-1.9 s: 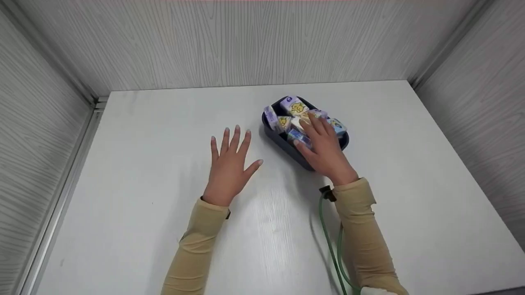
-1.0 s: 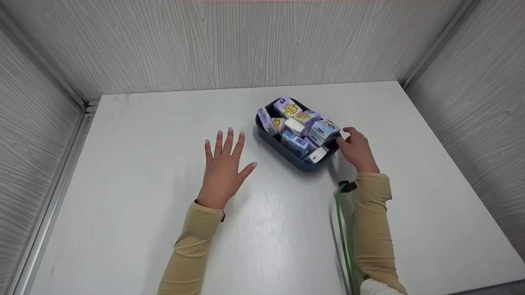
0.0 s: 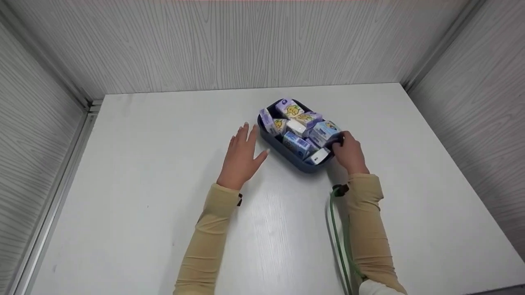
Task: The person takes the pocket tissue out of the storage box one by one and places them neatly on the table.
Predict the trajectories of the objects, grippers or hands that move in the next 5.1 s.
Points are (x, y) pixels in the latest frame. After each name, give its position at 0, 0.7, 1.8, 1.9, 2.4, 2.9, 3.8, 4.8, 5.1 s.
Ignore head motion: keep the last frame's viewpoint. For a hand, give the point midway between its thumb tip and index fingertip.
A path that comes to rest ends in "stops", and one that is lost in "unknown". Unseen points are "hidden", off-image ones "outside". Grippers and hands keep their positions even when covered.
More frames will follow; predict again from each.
purple tissue pack with yellow cartoon: (267, 120) (266, 117) (249, 126) (241, 130) (226, 143) (205, 143) (187, 140) stops
left hand: (259, 134) (273, 121) (246, 131) (239, 134) (221, 142) (202, 142) (194, 140) (288, 138) (294, 137)

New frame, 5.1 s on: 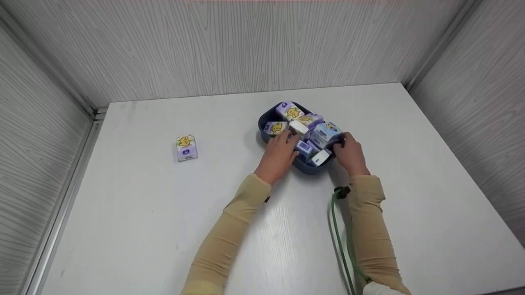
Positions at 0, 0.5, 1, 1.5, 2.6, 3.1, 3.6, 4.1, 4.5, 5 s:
blue tissue pack with cartoon and barcode: (301, 147) (302, 148) (302, 148) (302, 149) (264, 139) (237, 153) (232, 149) (215, 142) (203, 142) (199, 142)
left hand: (295, 139) (295, 142) (293, 142) (294, 142) (254, 138) (229, 150) (229, 153) (212, 142) (201, 141) (199, 146)

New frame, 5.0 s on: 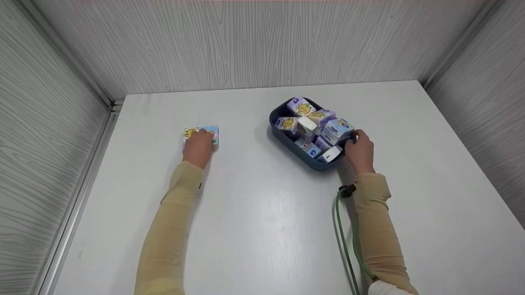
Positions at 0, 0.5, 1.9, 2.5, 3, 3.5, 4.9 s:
purple and white tissue pack with yellow cartoon: (307, 127) (307, 127) (312, 126) (305, 136) (301, 135) (282, 131) (243, 139)
left hand: (211, 139) (211, 135) (302, 123) (296, 128) (290, 131) (271, 134) (246, 140)

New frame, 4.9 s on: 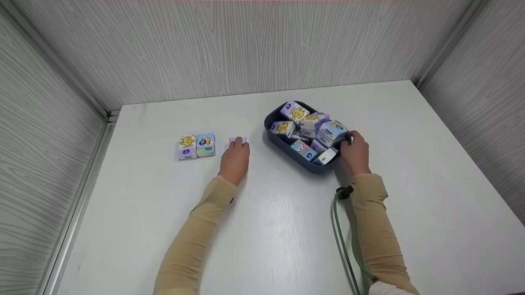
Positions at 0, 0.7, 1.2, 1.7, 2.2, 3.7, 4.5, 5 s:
purple and white tissue pack with yellow cartoon: (239, 145) (225, 142) (224, 141) stops
light blue tissue pack with yellow cartoon: (327, 156) (327, 156) (327, 156) (327, 156) (327, 156) (315, 142) (264, 162) (257, 156)
left hand: (242, 146) (229, 143) (229, 141) (260, 138) (309, 149) (309, 138) (263, 157) (256, 164)

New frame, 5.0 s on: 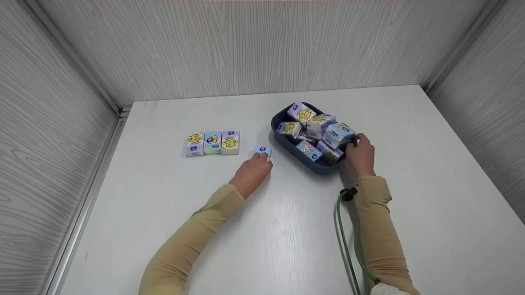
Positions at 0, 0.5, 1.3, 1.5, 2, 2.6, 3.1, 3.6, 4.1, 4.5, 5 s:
light blue tissue pack with yellow cartoon: (262, 155) (254, 143) (246, 139) stops
blue and green tissue pack with cartoon: (339, 134) (339, 134) (339, 134) (339, 134) (339, 134) (342, 133) (340, 132) (337, 135) (333, 136) (306, 133) (274, 138)
left hand: (262, 163) (256, 151) (250, 144) (253, 144) (286, 135) (324, 137) (328, 139) (327, 141) (323, 142) (303, 140) (273, 144)

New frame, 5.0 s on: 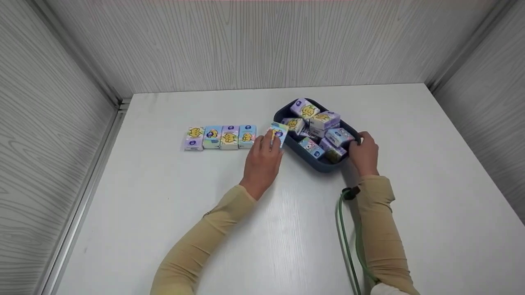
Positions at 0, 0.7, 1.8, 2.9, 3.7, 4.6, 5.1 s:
blue and green tissue pack with cartoon: (276, 134) (272, 152) (264, 136) stops
left hand: (276, 141) (269, 156) (263, 138) (294, 128) (329, 138) (332, 144) (326, 139)

